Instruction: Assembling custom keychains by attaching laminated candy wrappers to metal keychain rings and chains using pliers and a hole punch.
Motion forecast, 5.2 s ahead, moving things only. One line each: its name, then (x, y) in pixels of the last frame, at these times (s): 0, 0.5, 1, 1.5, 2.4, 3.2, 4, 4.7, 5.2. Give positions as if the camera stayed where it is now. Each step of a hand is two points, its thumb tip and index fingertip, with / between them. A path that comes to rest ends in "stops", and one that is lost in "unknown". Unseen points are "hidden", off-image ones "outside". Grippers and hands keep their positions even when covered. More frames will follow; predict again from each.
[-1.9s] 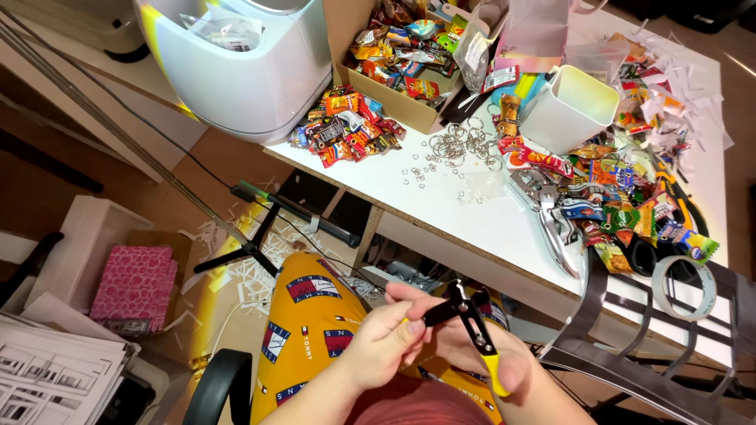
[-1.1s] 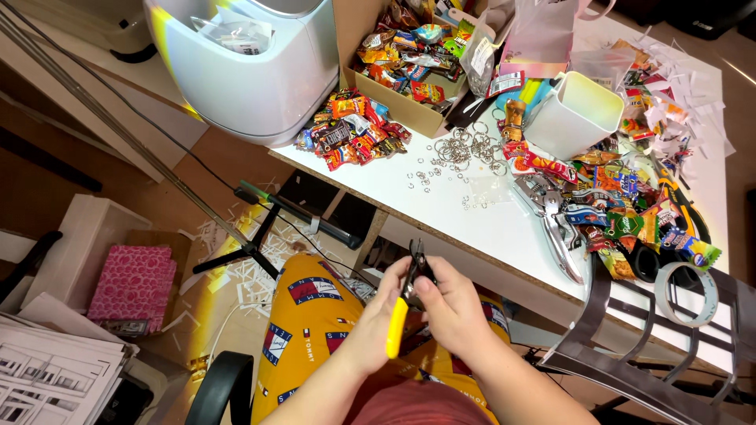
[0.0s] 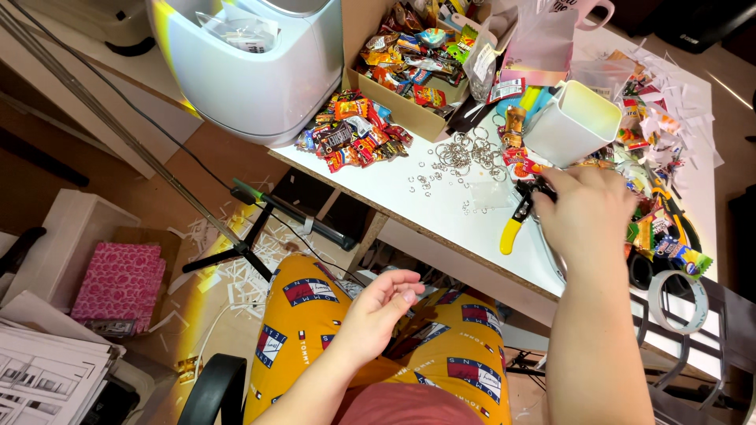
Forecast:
yellow-handled black pliers: (530, 199) (555, 201) stops
metal key ring with chain: hidden hidden (464, 159) (470, 153) (463, 169) (454, 172) (453, 174) (440, 177) (439, 180)
left hand: (411, 295)/(419, 278) (405, 294)/(411, 277) (420, 250)/(418, 232) (420, 185)/(416, 176) (434, 174)/(436, 169) (444, 183)/(448, 172) (442, 186)/(445, 181) (433, 179)/(438, 178) (420, 169)/(428, 148)
right hand: (538, 197)/(544, 172) (462, 160)/(458, 159) (466, 158)/(468, 144) (474, 156)/(470, 152) (466, 169)/(473, 150) (450, 171)/(457, 161) (460, 166)/(468, 154) (438, 187)/(440, 168) (448, 179)/(449, 171)

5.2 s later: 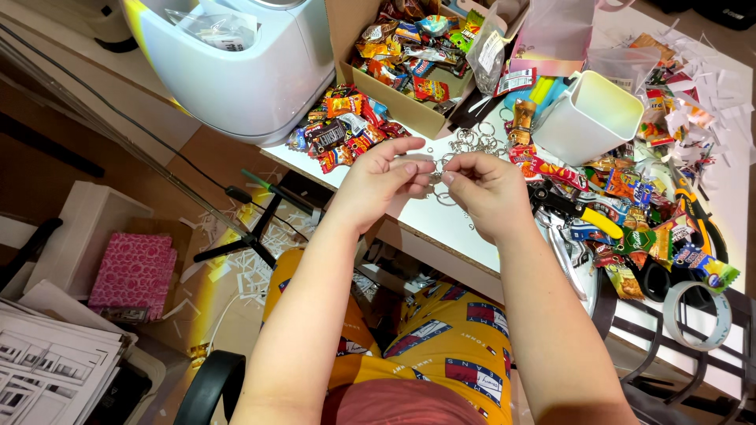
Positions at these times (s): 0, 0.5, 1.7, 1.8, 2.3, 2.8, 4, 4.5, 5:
metal key ring with chain: (436, 178) (437, 182) (432, 177) (432, 177) (432, 175) hidden hidden (456, 159) (445, 157)
small metal jump ring: hidden (435, 175) hidden hidden hidden hidden hidden (454, 158) hidden
left hand: (415, 167)/(425, 144) (429, 179)/(429, 165) (423, 185)/(424, 135) (423, 185)/(423, 136) (423, 182)/(424, 140) (426, 171)/(435, 172) (448, 157)/(453, 158) (447, 163)/(454, 162) (435, 153)/(441, 153)
right hand: (447, 177)/(447, 168) (440, 174)/(441, 168) (438, 180)/(438, 174) (437, 180)/(438, 174) (439, 176)/(436, 170) (442, 173)/(435, 170) (455, 159)/(454, 159) (462, 157)/(462, 161) (472, 137)/(470, 125)

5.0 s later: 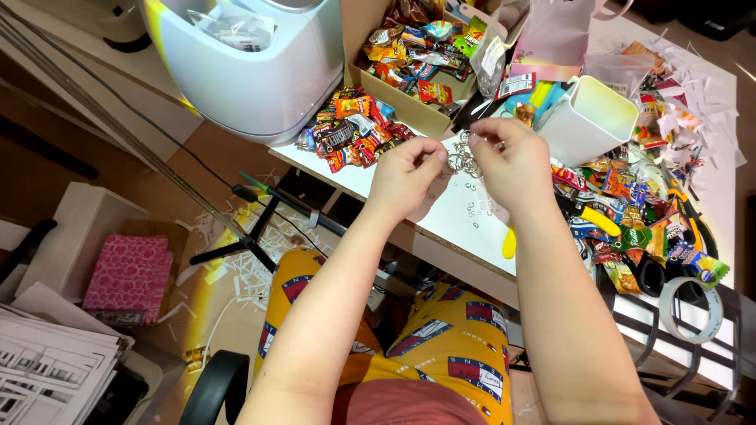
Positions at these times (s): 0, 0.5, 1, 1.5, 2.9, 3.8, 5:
metal key ring with chain: (450, 159) (448, 163) (445, 167) (450, 253) hidden hidden hidden
small metal jump ring: hidden hidden hidden (453, 252) (453, 278) hidden (434, 272)
brown Hershey's candy wrapper: hidden (455, 111) (502, 173) (481, 282) (479, 296) (475, 282) (434, 288)
left hand: (441, 155)/(446, 156) (438, 156)/(444, 156) (439, 157)/(444, 158) (442, 243)/(452, 245) (448, 275)/(453, 272) (448, 265)/(454, 263) (423, 269)/(433, 270)
right hand: (476, 141)/(473, 129) (480, 115)/(475, 106) (525, 154)/(530, 145) (480, 261)/(482, 247) (475, 276)/(474, 263) (474, 297)/(473, 294) (437, 294)/(437, 280)

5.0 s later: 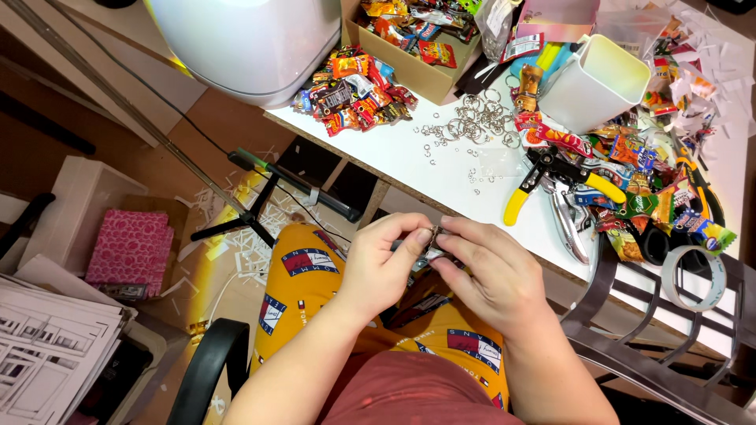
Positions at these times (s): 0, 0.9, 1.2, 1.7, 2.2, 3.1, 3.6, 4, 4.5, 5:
small metal jump ring: (435, 233) (429, 240) (429, 240) (428, 245) (437, 249) (437, 261) (446, 264) (442, 256) (435, 246) (439, 257)
brown Hershey's candy wrapper: (435, 248) (450, 255) (450, 254) (443, 260) (427, 288) (420, 300) (430, 297) (431, 288) (434, 269) (430, 288)
left hand: (424, 229)/(434, 231) (419, 232)/(429, 236) (419, 234)/(428, 237) (419, 235)/(428, 241) (428, 247)/(434, 248) (431, 261)/(439, 259) (440, 260)/(449, 265) (433, 257)/(444, 258) (427, 240)/(442, 241) (430, 252)/(440, 263)
right hand: (438, 254)/(437, 239) (458, 239)/(457, 227) (458, 238)/(455, 231) (445, 249)/(445, 235) (442, 251)/(437, 244) (447, 278)/(439, 269) (453, 270)/(449, 262) (449, 260)/(444, 255) (437, 255)/(438, 234) (435, 259)/(439, 253)

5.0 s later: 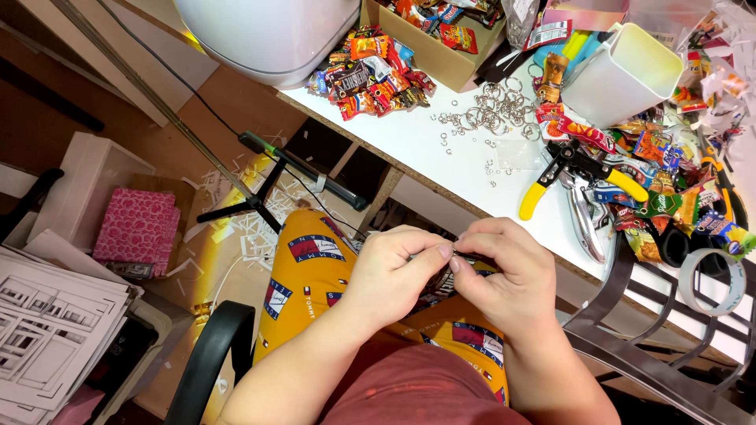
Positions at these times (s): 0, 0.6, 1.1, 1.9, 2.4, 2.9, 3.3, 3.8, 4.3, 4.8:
yellow-handled black pliers: (572, 163) (572, 163) (572, 163) (572, 163) (572, 163) (572, 163) (568, 163) (604, 154) (459, 276) (448, 269)
metal key ring with chain: (412, 255) (415, 261) (412, 261) (407, 261) (409, 265) (398, 261) hidden hidden hidden hidden
small metal jump ring: (455, 250) hidden hidden (450, 254) (451, 259) (437, 249) (431, 243) (428, 241) (424, 239) hidden
brown Hershey's candy wrapper: (444, 282) (445, 290) (442, 274) (440, 287) (444, 292) (435, 278) (430, 272) (428, 270) (428, 264) (424, 282)
left hand: (446, 245)/(455, 257) (447, 249)/(460, 257) (437, 239)/(449, 246) (441, 250)/(451, 253) (441, 251)/(456, 261) (425, 243)/(437, 252) (423, 241)/(431, 244) (418, 241)/(428, 242) (414, 237)/(422, 239) (417, 245)/(427, 245)
right hand: (450, 252)/(454, 246) (454, 254)/(456, 252) (457, 251)/(461, 246) (450, 253)/(449, 253) (454, 261)/(455, 263) (507, 229)/(503, 213) (523, 194)/(591, 156) (584, 198)/(642, 142) (456, 296)/(462, 239) (448, 282)/(470, 229)

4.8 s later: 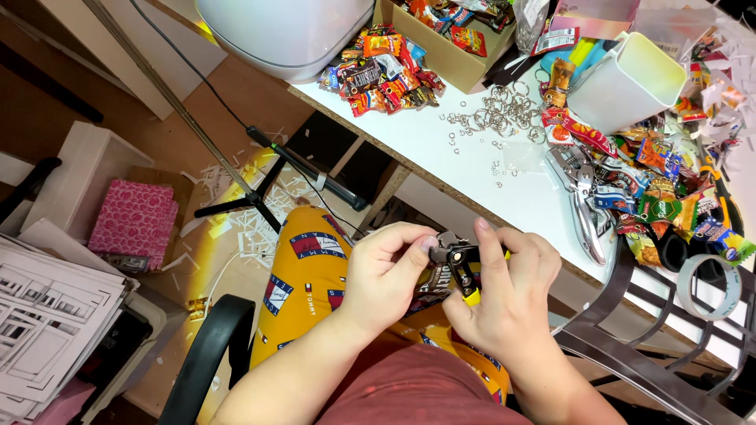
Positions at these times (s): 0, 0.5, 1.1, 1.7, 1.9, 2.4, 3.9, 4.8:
yellow-handled black pliers: (464, 262) (463, 260) (463, 263) (462, 268) (463, 268) (458, 268) (475, 329) (467, 295)
small metal jump ring: hidden hidden (444, 246) (439, 250) (445, 251) hidden (452, 252) (430, 238)
brown Hershey's candy wrapper: (436, 276) (440, 277) (438, 282) (435, 285) (435, 285) (431, 285) (440, 278) (440, 257)
left hand: (429, 240)/(439, 240) (432, 241)/(440, 241) (433, 245)/(442, 243) (429, 247)/(438, 248) (432, 247)/(441, 248) (427, 244)/(436, 247) (448, 248)/(453, 236) (429, 229)/(425, 218)
right hand: (457, 279)/(483, 225) (459, 291)/(487, 222) (451, 303)/(482, 221) (448, 311)/(478, 225) (441, 318)/(483, 222) (439, 312)/(464, 228) (453, 258)/(453, 264) (463, 295)/(469, 249)

